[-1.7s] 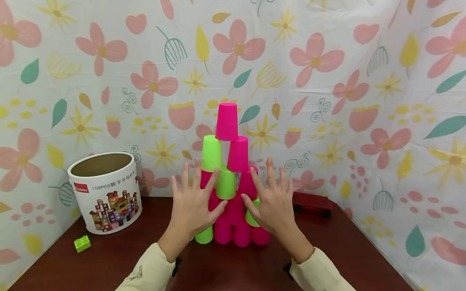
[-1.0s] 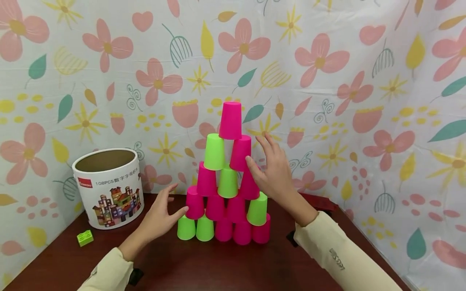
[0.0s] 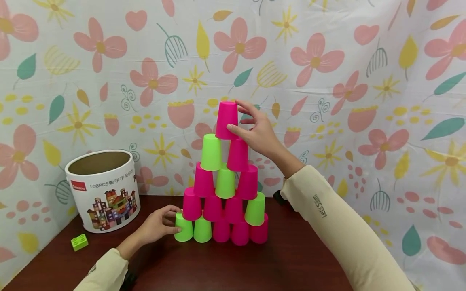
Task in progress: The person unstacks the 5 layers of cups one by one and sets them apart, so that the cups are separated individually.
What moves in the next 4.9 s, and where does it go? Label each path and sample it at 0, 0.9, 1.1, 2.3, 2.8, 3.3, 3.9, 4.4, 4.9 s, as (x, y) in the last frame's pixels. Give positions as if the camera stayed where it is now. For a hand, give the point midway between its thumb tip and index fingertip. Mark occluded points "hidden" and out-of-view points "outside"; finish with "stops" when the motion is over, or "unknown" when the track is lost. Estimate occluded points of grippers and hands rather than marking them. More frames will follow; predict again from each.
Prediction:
pink plastic cup: (227, 120) (244, 114) (251, 118) (290, 174) (297, 192) (301, 204) (303, 211) (300, 215) (300, 216)
right hand: (240, 113) (254, 106) (263, 110) (299, 169) (305, 187) (308, 200) (307, 207) (306, 211) (309, 212)

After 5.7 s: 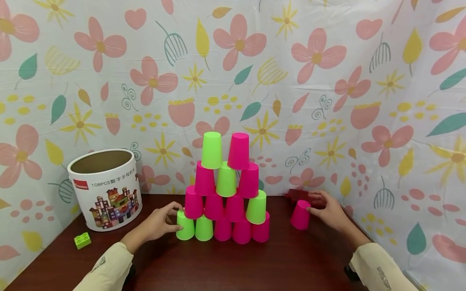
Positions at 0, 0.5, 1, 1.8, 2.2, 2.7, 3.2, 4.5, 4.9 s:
pink plastic cup: (239, 151) (239, 151) (239, 151) (239, 151) (239, 151) (239, 151) (251, 150) (307, 185) (321, 198)
right hand: (315, 200) (304, 190) (288, 177) (258, 150) (247, 144) (247, 144) (261, 144) (319, 179) (332, 193)

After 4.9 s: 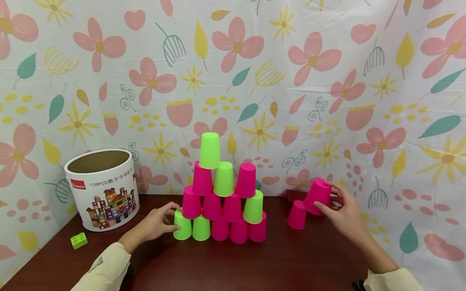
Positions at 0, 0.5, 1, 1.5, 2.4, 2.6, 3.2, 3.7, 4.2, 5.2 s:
pink plastic cup: (317, 197) (322, 205) (321, 215) (315, 219) (315, 218) (316, 217) (312, 217) stops
right hand: (328, 192) (333, 201) (330, 212) (323, 215) (325, 214) (325, 213) (325, 196) (304, 186) (273, 169) (218, 145)

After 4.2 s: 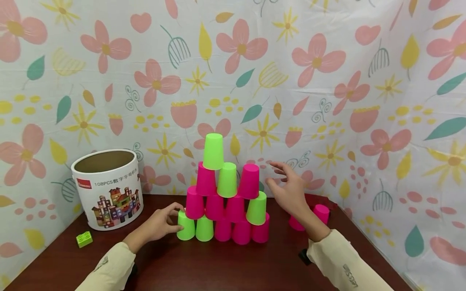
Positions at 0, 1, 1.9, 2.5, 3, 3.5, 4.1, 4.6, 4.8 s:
green plastic cup: (213, 152) (214, 151) (222, 158) (239, 175) (267, 198) (303, 210) (328, 215) (340, 218) (342, 218)
right hand: (277, 170) (221, 146) (231, 153) (248, 170) (278, 193) (315, 204) (340, 210) (350, 212) (353, 214)

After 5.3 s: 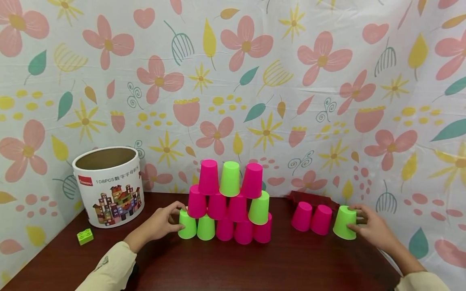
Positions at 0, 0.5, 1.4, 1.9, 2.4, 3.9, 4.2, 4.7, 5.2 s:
pink plastic cup: (252, 181) (252, 181) (252, 181) (252, 181) (252, 181) (252, 181) (255, 179) (259, 180) (273, 187)
right hand: (355, 217) (352, 220) (351, 219) (353, 207) (331, 198) (264, 176) (262, 176) (266, 177) (282, 186)

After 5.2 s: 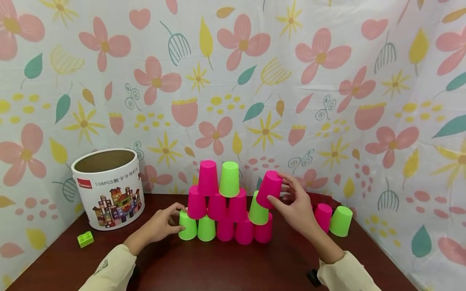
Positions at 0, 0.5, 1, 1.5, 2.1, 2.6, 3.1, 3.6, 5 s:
pink plastic cup: (269, 189) (285, 197) (307, 211) (323, 224) (337, 233) (345, 237) (347, 240) (347, 239) (352, 238)
right hand: (281, 185) (299, 193) (319, 206) (335, 221) (347, 228) (355, 233) (359, 235) (358, 234) (366, 229)

